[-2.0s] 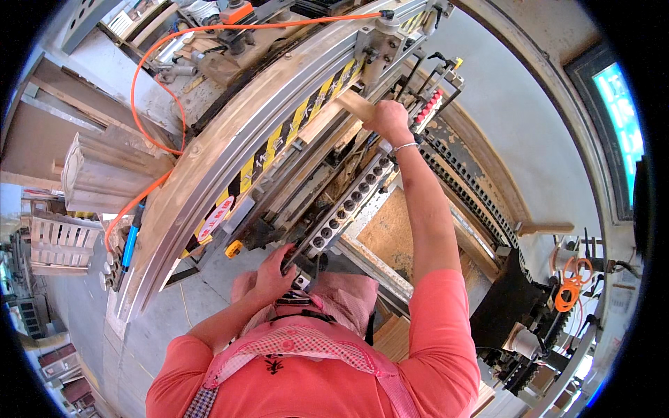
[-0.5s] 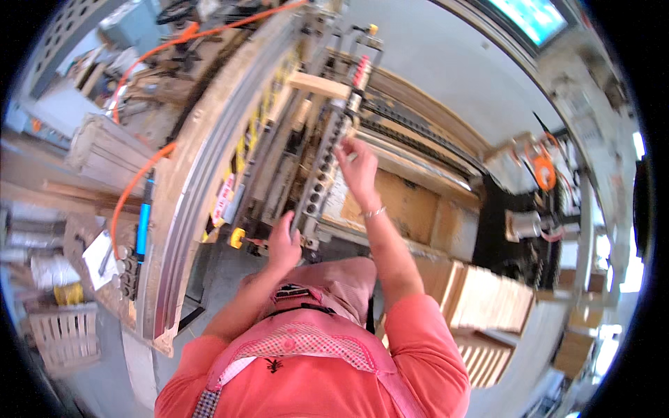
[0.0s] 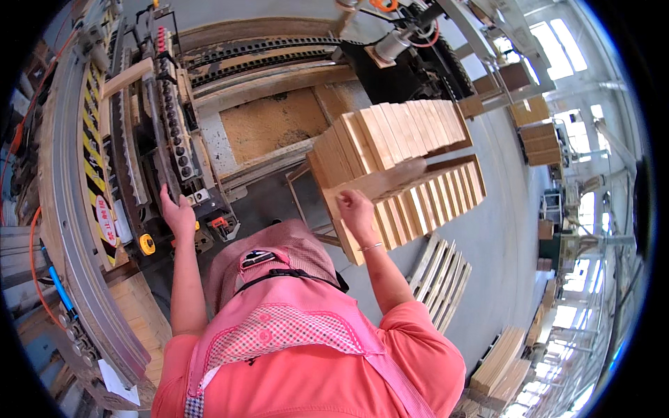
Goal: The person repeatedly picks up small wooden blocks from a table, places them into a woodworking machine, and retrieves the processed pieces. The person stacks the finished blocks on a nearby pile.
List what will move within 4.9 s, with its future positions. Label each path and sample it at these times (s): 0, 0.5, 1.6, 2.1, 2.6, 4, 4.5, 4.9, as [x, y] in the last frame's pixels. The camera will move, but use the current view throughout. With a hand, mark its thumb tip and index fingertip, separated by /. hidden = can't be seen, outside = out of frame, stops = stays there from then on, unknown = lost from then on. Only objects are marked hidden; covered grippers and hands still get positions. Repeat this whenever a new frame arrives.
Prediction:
small wooden block: [128, 77] [128, 77] [128, 77] [128, 77] [128, 77] [173, 174] [174, 196] [172, 198]
small wooden block: hidden [423, 206] [423, 201] [362, 157] [160, 76] [141, 108] [127, 87] [127, 87]
left hand: [180, 196]/[165, 183] [177, 195]/[162, 182] [194, 207]/[173, 199] [201, 211]/[181, 201] [190, 188]/[168, 182] [175, 162]/[166, 160] [171, 185]/[167, 181] [169, 186]/[167, 181]
right hand: [340, 199]/[343, 194] [414, 219]/[422, 217] [416, 215]/[430, 211] [361, 177]/[372, 157] [177, 81]/[176, 66] [169, 101]/[164, 91] [143, 85]/[143, 75] [138, 86]/[143, 73]

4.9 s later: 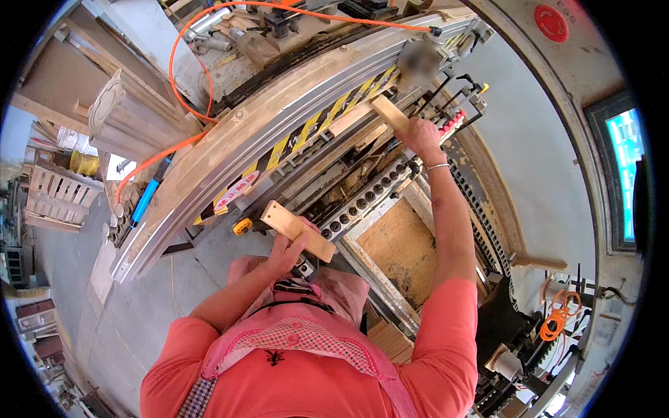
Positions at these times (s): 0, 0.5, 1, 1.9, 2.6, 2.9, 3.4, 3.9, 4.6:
small wooden block: [298, 232] [300, 232] [301, 234] [302, 233] [300, 233] [300, 233] [303, 233] [313, 249] [330, 254]
small wooden block: [393, 117] [390, 112] [389, 111] [391, 112] [390, 112] [390, 111] [392, 111] [402, 112] [412, 112]
left hand: [305, 235]/[311, 229] [308, 237]/[312, 231] [308, 239]/[313, 234] [310, 238]/[316, 234] [311, 239]/[316, 234] [311, 237]/[316, 231] [315, 236]/[318, 228] [317, 256]/[319, 243] [320, 259]/[325, 246]
right hand: [397, 134]/[413, 130] [391, 128]/[406, 126] [390, 125]/[404, 126] [390, 125]/[406, 125] [392, 127]/[406, 124] [392, 126]/[406, 123] [390, 123]/[405, 119] [401, 124]/[416, 117] [411, 126]/[424, 120]

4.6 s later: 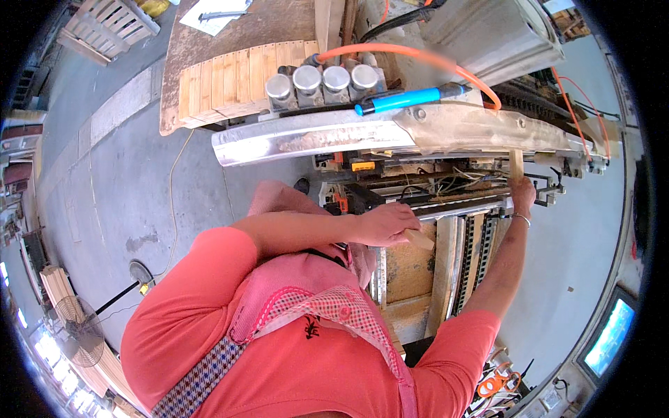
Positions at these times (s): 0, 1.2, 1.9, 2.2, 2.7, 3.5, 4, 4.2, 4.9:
small wooden block: [415, 237] [415, 236] [416, 235] [420, 234] [428, 234] [313, 202] [194, 157] [164, 124] [186, 102]
left hand: [405, 236]/[417, 229] [395, 233]/[412, 225] [391, 232]/[407, 228] [392, 232]/[407, 227] [397, 232]/[409, 228] [300, 197]/[300, 188] [198, 155]/[196, 147] [167, 126]/[168, 122] [192, 104]/[193, 101]
right hand: [510, 177]/[519, 180] [503, 171]/[512, 175] [505, 173]/[514, 178] [505, 171]/[514, 175] [506, 169]/[514, 173] [508, 169]/[517, 174] [513, 171]/[524, 172] [495, 213]/[504, 211] [392, 313]/[397, 315]

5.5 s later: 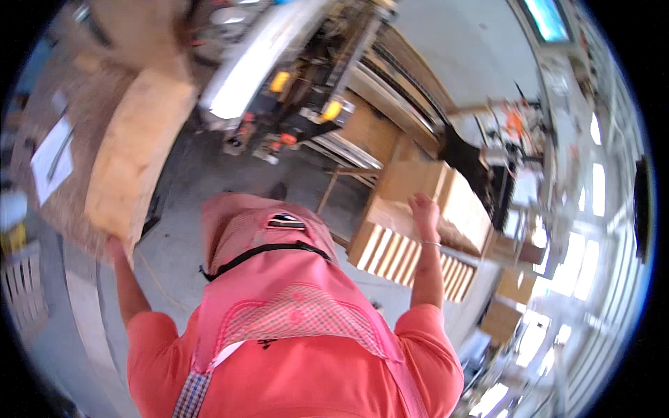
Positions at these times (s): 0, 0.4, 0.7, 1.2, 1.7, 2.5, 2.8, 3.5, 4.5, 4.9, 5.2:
small wooden block: hidden hidden hidden [434, 271] [419, 274] [431, 273] [458, 267] [407, 116] [400, 86] outside outside
left hand: [121, 233]/[113, 229] [130, 257]/[131, 260] [180, 245]/[182, 246] [201, 203]/[201, 206] [210, 208]/[208, 204] [207, 200]/[207, 197] [209, 195]/[209, 191] [226, 191]/[226, 186] [288, 122]/[289, 114] [321, 102]/[322, 94] [323, 98]/[323, 89]
right hand: [412, 200]/[418, 196] [442, 236]/[444, 237] [430, 237]/[431, 237] [423, 275]/[429, 275] [420, 272]/[424, 275] [425, 271]/[431, 279] [453, 262]/[464, 267] [408, 131]/[415, 114] [403, 104]/[411, 94] [381, 7]/[384, 4] [362, 4]/[366, 1]

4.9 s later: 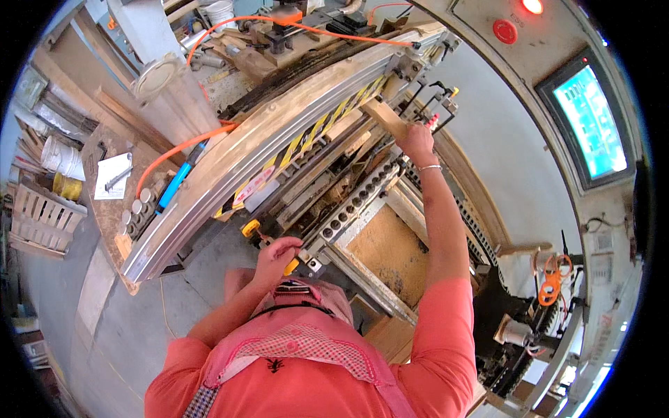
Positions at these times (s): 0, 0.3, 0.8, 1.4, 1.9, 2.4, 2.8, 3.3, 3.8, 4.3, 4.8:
small wooden block: [380, 115] [379, 115] [374, 149] [312, 224] [313, 226] [311, 226] [313, 225] [313, 223] [314, 222] [316, 222] [339, 242]
small wooden block: [392, 120] [384, 117] [383, 149] [384, 121] [380, 118] stops
left hand: [292, 252]/[298, 243] [296, 248]/[300, 239] [342, 220]/[338, 196] [318, 230]/[316, 215] [317, 232]/[316, 219] [316, 232]/[313, 219] [317, 232]/[314, 218] [319, 231]/[316, 218] [319, 231]/[319, 218] [326, 233]/[327, 220] [347, 252]/[347, 241]
right hand: [402, 138]/[408, 134] [389, 132]/[396, 127] [394, 172]/[398, 162] [394, 143]/[402, 136] [385, 136]/[396, 128] [385, 134]/[397, 130] [382, 131]/[395, 127] stops

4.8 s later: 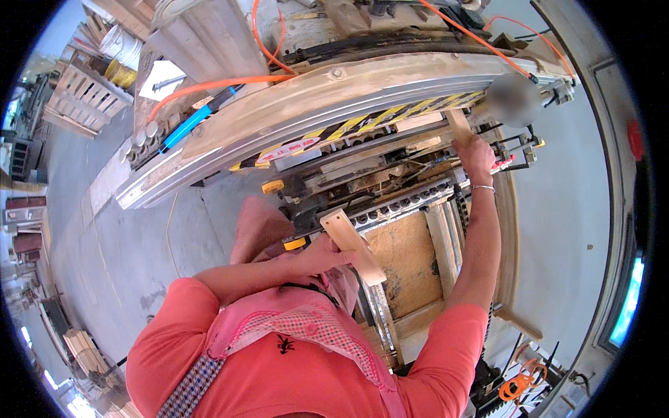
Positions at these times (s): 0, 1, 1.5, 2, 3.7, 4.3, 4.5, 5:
small wooden block: [352, 248] [146, 194] [161, 166] [170, 162] hidden hidden hidden hidden
small wooden block: [460, 127] [473, 146] hidden hidden [461, 129] [454, 129] stops
left hand: [357, 257]/[364, 244] [142, 196]/[142, 192] [154, 165]/[157, 165] [163, 162]/[166, 163] [320, 239]/[334, 218] stops
right hand: [454, 143]/[471, 143] [456, 175]/[469, 169] [413, 269]/[426, 263] [402, 288]/[414, 284] [461, 149]/[476, 141] [449, 150]/[463, 150] stops

